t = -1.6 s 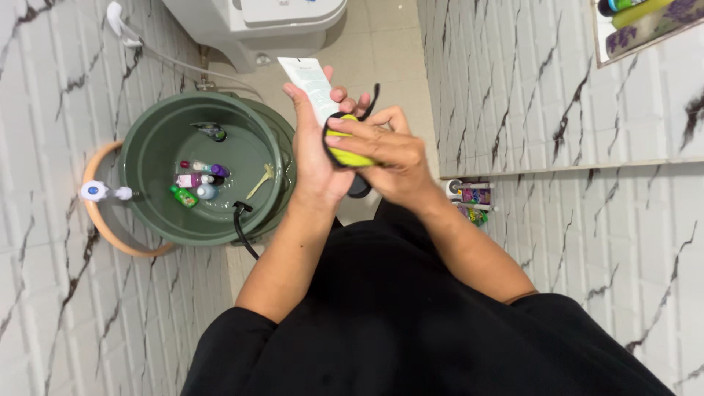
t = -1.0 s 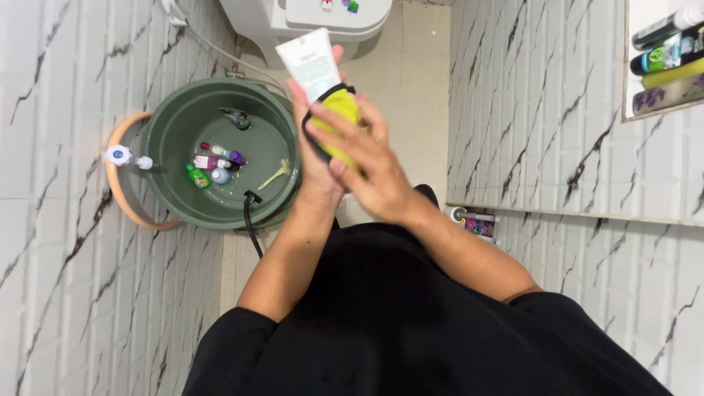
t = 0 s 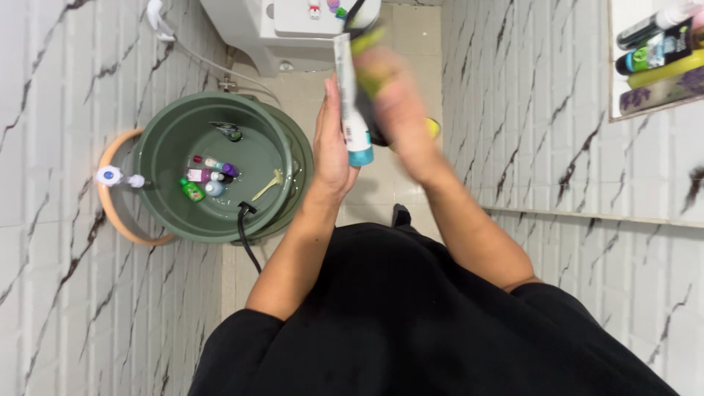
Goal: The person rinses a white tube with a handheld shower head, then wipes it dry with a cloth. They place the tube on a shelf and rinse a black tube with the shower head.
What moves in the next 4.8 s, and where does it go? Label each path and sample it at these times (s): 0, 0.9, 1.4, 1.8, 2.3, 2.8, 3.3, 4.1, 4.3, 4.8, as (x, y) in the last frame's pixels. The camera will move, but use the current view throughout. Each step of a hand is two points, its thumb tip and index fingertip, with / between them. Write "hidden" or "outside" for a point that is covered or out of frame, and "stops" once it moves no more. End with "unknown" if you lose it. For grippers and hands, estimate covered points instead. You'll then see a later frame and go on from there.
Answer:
white tube with teal cap: (352, 105) (370, 46) (405, 133) (427, 138) (422, 119) (399, 67) (352, 38) (383, 80) (444, 102) (589, 37)
yellow and grey cloth: (372, 73) (394, 72) (408, 43) (453, 89) (434, 86) (411, 98) (393, 106) (425, 133) (456, 145) (640, 53)
left hand: (324, 90)/(353, 69) (360, 54)/(370, 37) (393, 93)/(398, 52) (430, 109)/(440, 104) (400, 89)/(432, 68) (349, 65)/(404, 32) (319, 33)/(361, 15) (411, 90)/(375, 65) (464, 116)/(441, 86) (582, 50)/(585, 27)
right hand: (387, 91)/(370, 54) (385, 101)/(383, 51) (398, 93)/(393, 45) (426, 97)/(428, 81) (422, 101)/(427, 68) (384, 136)/(383, 106) (386, 127)/(374, 75) (420, 123)/(399, 108) (448, 127)/(435, 130) (612, 85)/(682, 20)

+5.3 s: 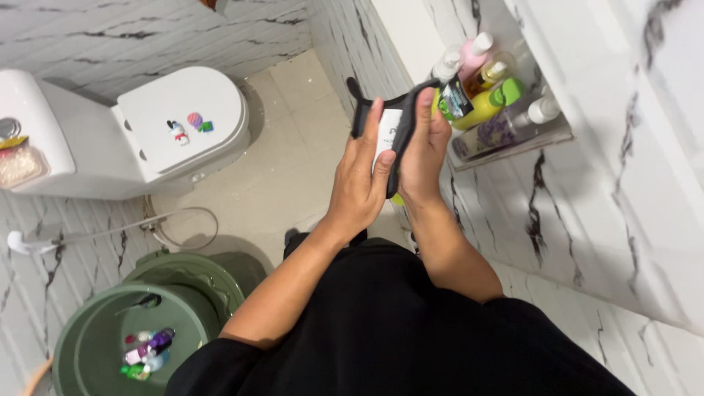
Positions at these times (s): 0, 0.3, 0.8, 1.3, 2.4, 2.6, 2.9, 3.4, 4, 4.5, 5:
white tube with teal cap: (387, 134) (368, 139) (332, 101) (286, 91) (313, 77) (359, 132) (296, 56) (320, 93) (419, 37) (433, 45) (446, 49)
yellow and grey cloth: (403, 123) (386, 91) (325, 62) (270, 53) (265, 60) (346, 15) (309, 60) (363, 82) (377, 150) stops
left hand: (389, 150)/(375, 103) (372, 117)/(364, 68) (280, 40)/outside (203, 17)/outside (250, 16)/outside (318, 45)/(342, 24) (262, 5)/outside (326, 45)/(279, 4) (440, 13)/outside (430, 33)/(431, 4) (437, 40)/(439, 8)
right hand: (427, 97)/(399, 121) (374, 69)/(382, 80) (321, 37)/(324, 53) (273, 43)/(277, 56) (261, 82)/(264, 42) (319, 33)/outside (307, 71)/(295, 33) (355, 81)/(343, 84) (372, 136)/(370, 141) (373, 140)/(375, 147) (369, 145)/(372, 151)

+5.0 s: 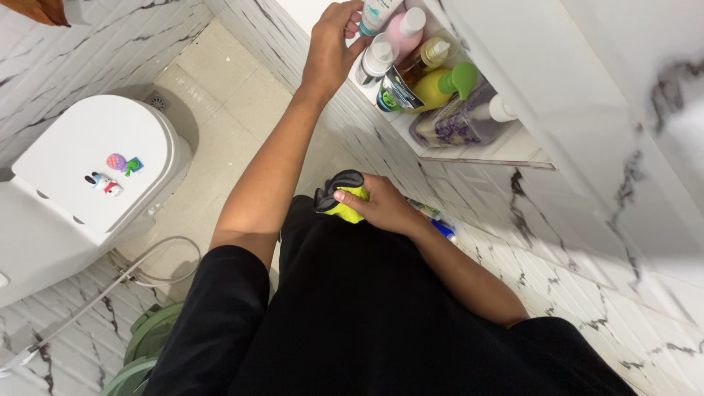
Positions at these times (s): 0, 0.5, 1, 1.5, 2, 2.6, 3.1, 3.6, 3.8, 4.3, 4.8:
white tube with teal cap: (378, 12) (440, 37) (440, 37) (440, 37) hidden hidden hidden hidden hidden hidden hidden
yellow and grey cloth: (343, 197) (340, 200) (332, 239) (263, 393) (310, 370) (250, 385) (242, 318) (211, 356) (241, 375) (234, 348) (235, 352)
left hand: (372, 40)/(364, 3) (344, 56)/(334, 21) (356, 277)/(335, 252) outside/(268, 380) (314, 387)/(298, 381) outside (230, 340)/(217, 338) (235, 353)/(233, 353) (272, 393)/outside (221, 375)/(220, 376) (224, 381)/(220, 387)
right hand: (335, 195)/(340, 194) (337, 199)/(337, 198) (332, 223)/(327, 209) outside (305, 377)/(283, 379) (249, 395)/outside (243, 338)/(241, 332) (239, 362)/(209, 385) (233, 389)/(223, 391) (237, 385)/(235, 377) (249, 390)/(249, 380)

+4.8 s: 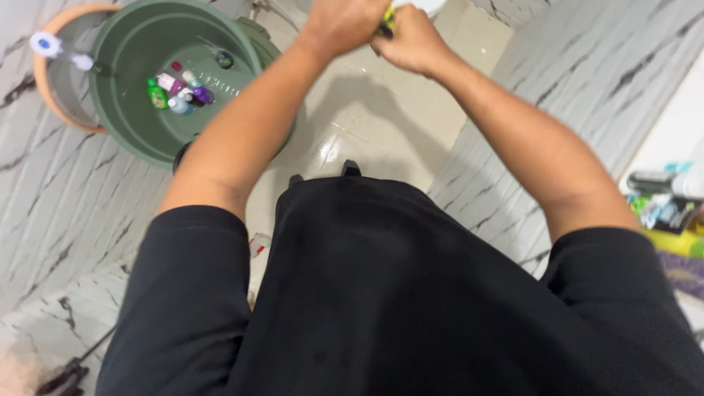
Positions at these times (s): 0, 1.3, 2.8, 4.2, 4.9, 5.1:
yellow and grey cloth: (387, 21) (111, 162) (170, 236) stops
black face wash tube: (218, 55) (218, 55) (200, 242) (269, 177) (255, 196) (260, 191)
black handheld shower head: (245, 100) (245, 100) (234, 174) (310, 281) (265, 290) (255, 298)
left hand: (377, 13)/(375, 9) (215, 115)/(198, 95) (164, 252)/(181, 241) (252, 209)/(273, 195) (228, 217)/(247, 207) (234, 214)/(245, 205)
right hand: (377, 44)/(382, 41) (248, 154)/(252, 143) (243, 202)/(233, 196) (314, 307)/(307, 306) (259, 322)/(253, 308) (248, 332)/(242, 312)

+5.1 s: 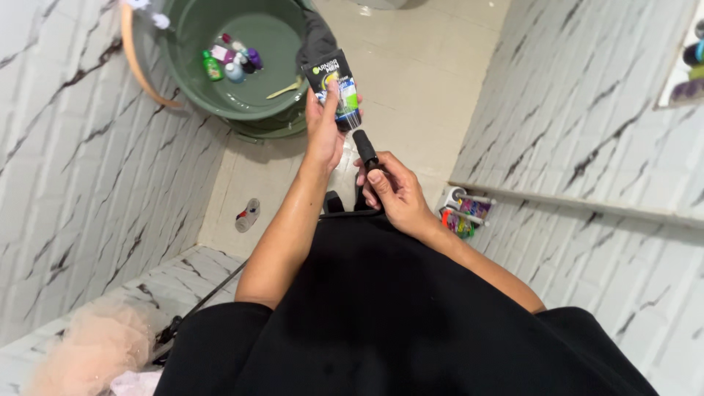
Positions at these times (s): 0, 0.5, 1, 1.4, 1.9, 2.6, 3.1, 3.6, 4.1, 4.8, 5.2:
black face wash tube: (336, 90) (356, 77) (363, 82) (350, 97) (358, 86) (364, 90) (366, 87) (357, 60) (356, 55) (353, 74) (363, 83)
black handheld shower head: (367, 154) (380, 135) (402, 126) (402, 124) (407, 122) (421, 105) (427, 98) (405, 116) (403, 115) (399, 107) (404, 102)
left hand: (332, 85)/(338, 81) (343, 68)/(356, 65) (345, 72)/(362, 71) (334, 67)/(345, 72) (350, 70)/(363, 72) (359, 75)/(369, 72) (359, 77)/(373, 73) (348, 65)/(353, 54) (356, 68)/(354, 51) (349, 66)/(349, 62) (358, 72)/(367, 73)
right hand: (373, 173)/(358, 166) (382, 157)/(368, 151) (403, 152)/(382, 147) (405, 146)/(385, 129) (411, 142)/(389, 126) (423, 123)/(401, 109) (426, 119)/(406, 103) (409, 130)/(389, 118) (407, 132)/(387, 120) (408, 123)/(384, 110) (409, 121)/(388, 107)

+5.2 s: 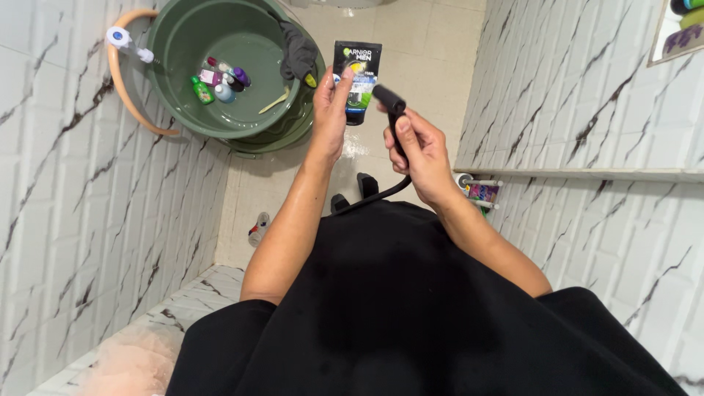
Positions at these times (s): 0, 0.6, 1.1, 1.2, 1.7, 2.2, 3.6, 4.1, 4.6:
black face wash tube: (356, 80) (362, 83) (365, 81) (365, 81) (360, 78) (336, 56) (306, 63) (310, 64) (317, 67)
black handheld shower head: (392, 103) (394, 95) (389, 95) (388, 95) (390, 95) (387, 105) (378, 131) (381, 129) (384, 127)
left hand: (347, 71)/(357, 70) (355, 76)/(364, 69) (358, 75)/(366, 65) (359, 75)/(366, 64) (351, 74)/(361, 68) (330, 66)/(321, 51) (280, 47)/(309, 38) (290, 46)/(316, 40) (299, 49)/(323, 45)
right hand: (403, 119)/(381, 105) (401, 117)/(382, 98) (397, 119)/(379, 97) (397, 119)/(379, 97) (398, 116)/(381, 97) (396, 122)/(378, 109) (389, 142)/(369, 147) stops

